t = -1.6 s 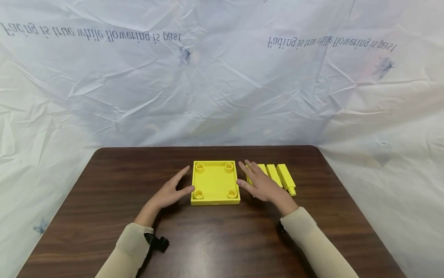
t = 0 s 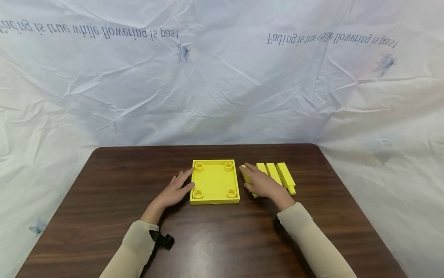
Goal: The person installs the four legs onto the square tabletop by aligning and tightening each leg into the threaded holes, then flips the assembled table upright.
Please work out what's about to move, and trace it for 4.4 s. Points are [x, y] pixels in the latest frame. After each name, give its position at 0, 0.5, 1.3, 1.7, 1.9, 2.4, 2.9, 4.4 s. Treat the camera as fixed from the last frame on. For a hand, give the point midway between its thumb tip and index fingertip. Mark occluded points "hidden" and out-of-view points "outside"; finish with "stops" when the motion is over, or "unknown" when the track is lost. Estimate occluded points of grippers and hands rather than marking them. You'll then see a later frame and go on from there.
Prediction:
yellow square table leg: [248, 179] [248, 179] [248, 179] [248, 180] [248, 180] [248, 180] [248, 177] [246, 170]

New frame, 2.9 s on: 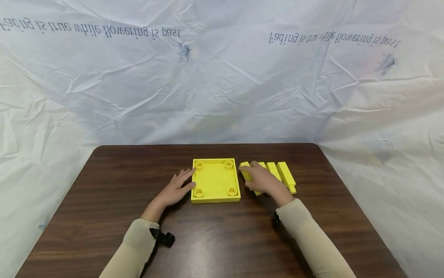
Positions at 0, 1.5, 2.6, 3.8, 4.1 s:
yellow square table leg: [248, 176] [247, 169] [248, 167] [243, 163] [241, 164]
right hand: [244, 177] [242, 169] [242, 167] [237, 160] [237, 159]

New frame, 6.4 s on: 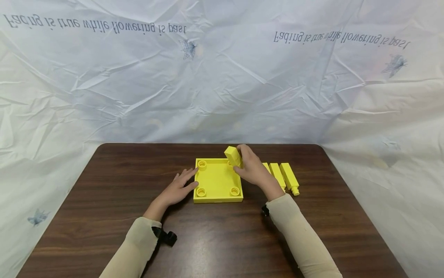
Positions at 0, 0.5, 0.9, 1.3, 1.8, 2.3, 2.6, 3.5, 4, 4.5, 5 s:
yellow square table leg: [235, 158] [234, 158] [233, 156] [232, 155] [230, 153] [227, 153] [227, 153] [224, 153] [222, 153] [220, 152] [218, 152]
right hand: [236, 159] [235, 161] [235, 159] [234, 158] [231, 157] [229, 157] [228, 157] [225, 156] [223, 153] [220, 154] [218, 154]

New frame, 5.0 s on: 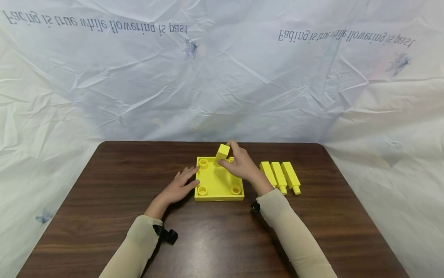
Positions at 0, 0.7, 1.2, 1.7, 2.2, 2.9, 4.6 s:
yellow square table leg: [221, 154] [218, 156] [215, 156] [213, 155] [211, 155] [211, 154] [207, 151]
right hand: [222, 156] [219, 159] [216, 158] [214, 156] [213, 157] [212, 157] [208, 149]

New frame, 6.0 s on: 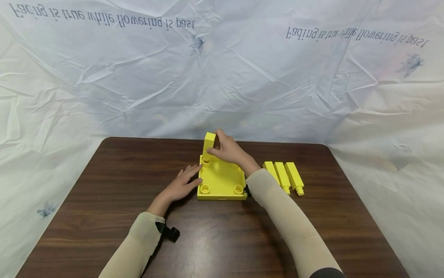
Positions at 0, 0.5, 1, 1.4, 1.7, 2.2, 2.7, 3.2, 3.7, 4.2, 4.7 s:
right hand: [210, 145] [209, 146] [208, 147] [209, 148] [208, 148] [209, 148] [206, 153] [206, 156] [203, 154] [202, 155] [206, 157]

